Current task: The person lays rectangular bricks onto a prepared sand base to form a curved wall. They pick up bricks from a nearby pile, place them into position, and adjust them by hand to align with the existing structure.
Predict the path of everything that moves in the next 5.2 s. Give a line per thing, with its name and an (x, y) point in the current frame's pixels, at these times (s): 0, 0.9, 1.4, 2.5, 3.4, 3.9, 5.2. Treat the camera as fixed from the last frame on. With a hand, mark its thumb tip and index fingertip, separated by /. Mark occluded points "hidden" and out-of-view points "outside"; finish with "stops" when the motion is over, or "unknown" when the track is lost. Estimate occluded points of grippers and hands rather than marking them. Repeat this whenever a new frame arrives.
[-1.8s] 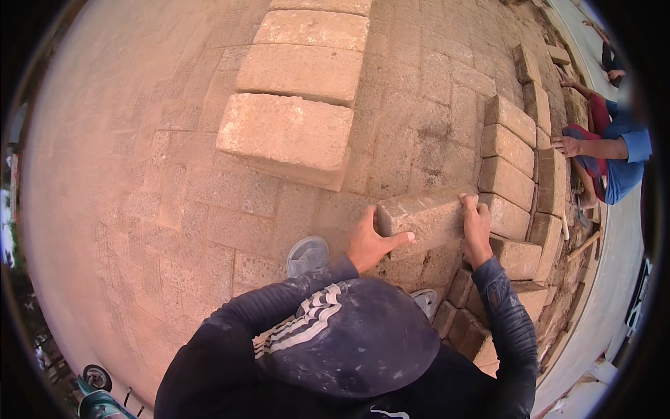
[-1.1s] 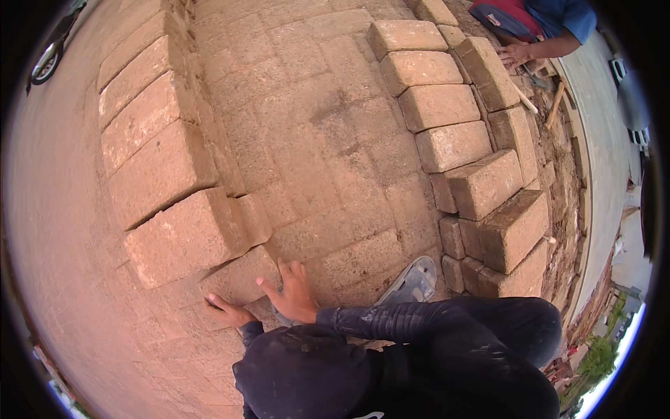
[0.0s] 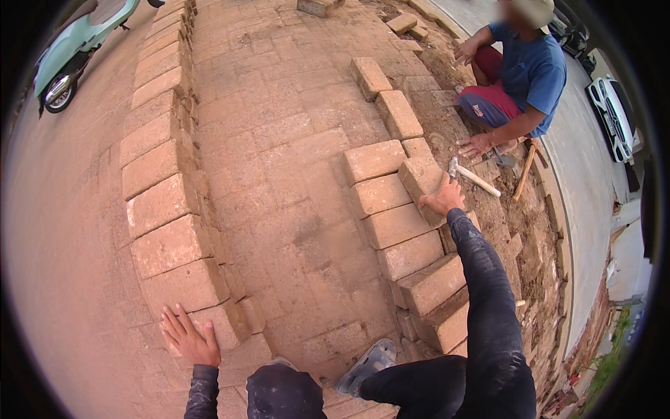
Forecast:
tan rectangular brick: (424, 186) (238, 355) stops
straight ribbed steel bar: hidden hidden outside (401, 413) outside hidden outside
curved steel pry bar: hidden hidden outside (403, 418) outside hidden hidden
left hand: (206, 321)/(176, 305) outside outside outside outside unknown
right hand: (423, 203)/(449, 171) (272, 381)/(265, 361) outside outside/(412, 413) outside outside (637, 217)/(626, 208)

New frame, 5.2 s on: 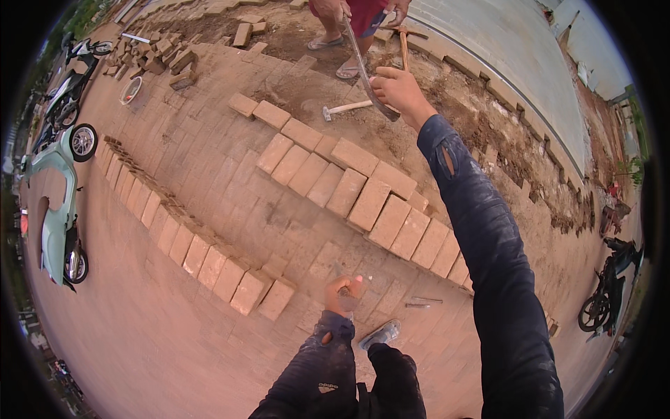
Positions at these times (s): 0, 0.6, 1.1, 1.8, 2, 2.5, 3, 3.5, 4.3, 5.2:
straight ribbed steel bar: (347, 293) (413, 273) (429, 211) (357, 135) (358, 133) (375, 146) (366, 143) (366, 143) (366, 143) hidden
curved steel pry bar: (365, 75) (277, 15) stops
left hand: (360, 279)/(347, 293) (464, 275)/(449, 279) (414, 295)/(405, 261) (332, 290)/(315, 269) (332, 288)/(317, 268) (330, 270)/(315, 256) (340, 269)/(326, 254) (344, 302)/(330, 285) (254, 285)/(255, 288) (229, 188)/(233, 192)
right hand: (372, 79)/(373, 75) (413, 282)/(384, 286) (422, 209)/(423, 211) (371, 147)/(374, 143) (370, 142)/(376, 139) (398, 157)/(402, 154) (397, 162)/(397, 159) (396, 274)/(398, 275) (339, 228)/(343, 229) (251, 102)/(247, 81)

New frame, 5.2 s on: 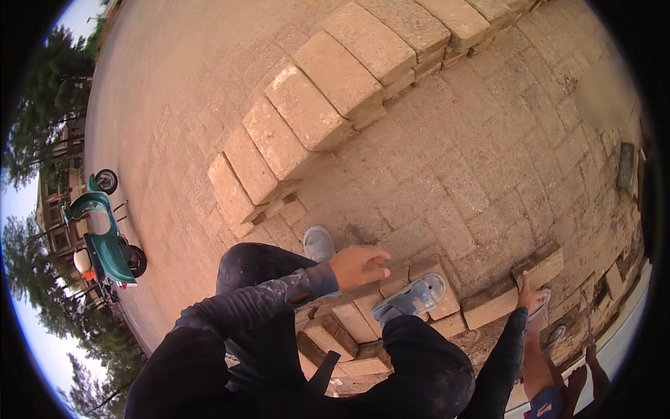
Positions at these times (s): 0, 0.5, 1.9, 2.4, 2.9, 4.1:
tan rectangular brick: (539, 267) (541, 250) (231, 283) (225, 238) (214, 219) (214, 219)
tan rectangular brick: (490, 304) (490, 304) (490, 304) (490, 304) (488, 299) (248, 315)
left hand: (387, 274)/(386, 257) (338, 265)/(328, 238) (231, 282)/(217, 281) (186, 225)/(191, 227) (175, 214)/(169, 209) (241, 321)/(250, 319)
right hand: (525, 276)/(549, 288) (526, 254)/(547, 267) (481, 197)/(490, 174) (528, 266)/(537, 265) (483, 296)/(510, 310) (301, 244)/(271, 222)

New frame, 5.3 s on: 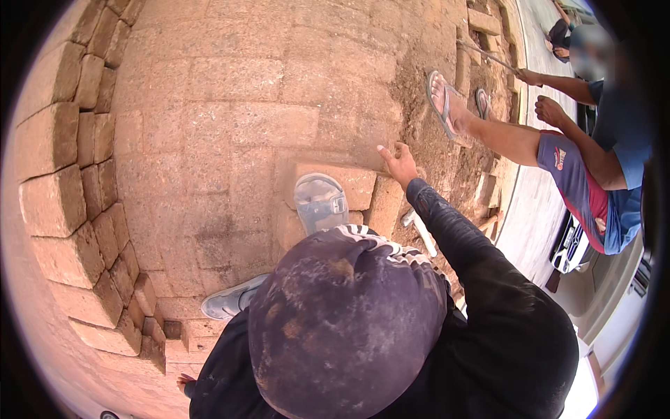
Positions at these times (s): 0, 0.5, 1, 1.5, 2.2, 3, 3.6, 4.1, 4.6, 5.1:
tan rectangular brick: (387, 206) (406, 205) hidden hidden (51, 296) (166, 353) (147, 335) (140, 335) (148, 345) (148, 345)
right hand: (379, 149)/(396, 143) (359, 230)/(401, 207) (399, 157)/(429, 136) (443, 78)/(456, 47) unknown

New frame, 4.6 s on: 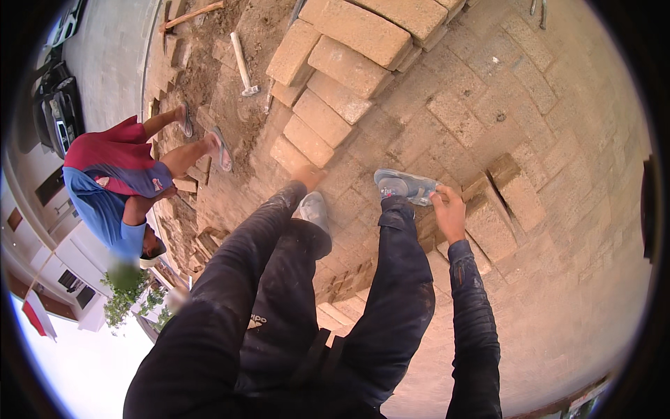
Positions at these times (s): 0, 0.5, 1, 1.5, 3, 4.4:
tan rectangular brick: (308, 140) (308, 140) (310, 146) (321, 177) (431, 123) (537, 163)
left hand: (327, 173)/(319, 174) (279, 146)/(272, 149) (285, 133)/(284, 138) (308, 153)/(320, 143) (390, 125)/(393, 112) (257, 122)/(252, 120)
right hand: (434, 194)/(439, 188) (324, 169)/(324, 158) (285, 146)/(292, 128) (328, 192)/(317, 172) (432, 138)/(420, 100) (542, 160)/(557, 172)

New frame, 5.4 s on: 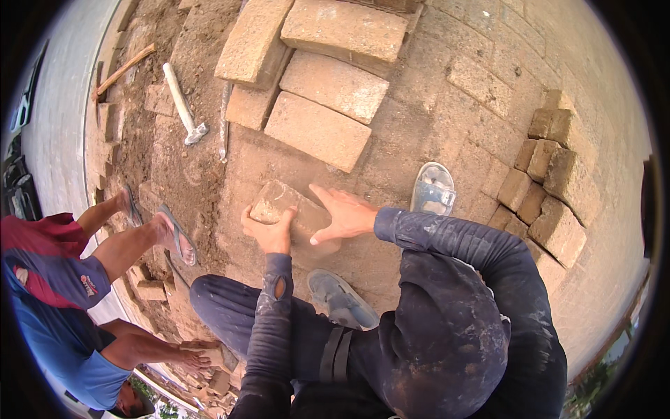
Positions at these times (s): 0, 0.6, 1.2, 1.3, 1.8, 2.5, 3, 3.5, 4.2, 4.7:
tan rectangular brick: (293, 213) (479, 95) (587, 144) (582, 145) (583, 161) (587, 147) stops
tan rectangular brick: (317, 131) (317, 131) (317, 131) (317, 131) (317, 131) (317, 131) (316, 141) (344, 170) (371, 193) (385, 179)
left hand: (290, 208)/(246, 206) (418, 84)/(388, 66) (583, 114)/(567, 93) (582, 116)/(571, 104) (583, 127)/(572, 122) (449, 68)/(429, 70) (301, 108)/(274, 102) (316, 159)/(290, 157) (344, 218)/(345, 159) (361, 210)/(362, 148)
right hand: (316, 244)/(314, 191) (501, 144)/(505, 69) (595, 131)/(590, 130) (595, 132)/(589, 135) (596, 153)/(587, 145) (605, 167)/(600, 169) (619, 121)/(620, 118) (379, 178)/(373, 143) (403, 212)/(364, 154) (399, 211)/(368, 144)

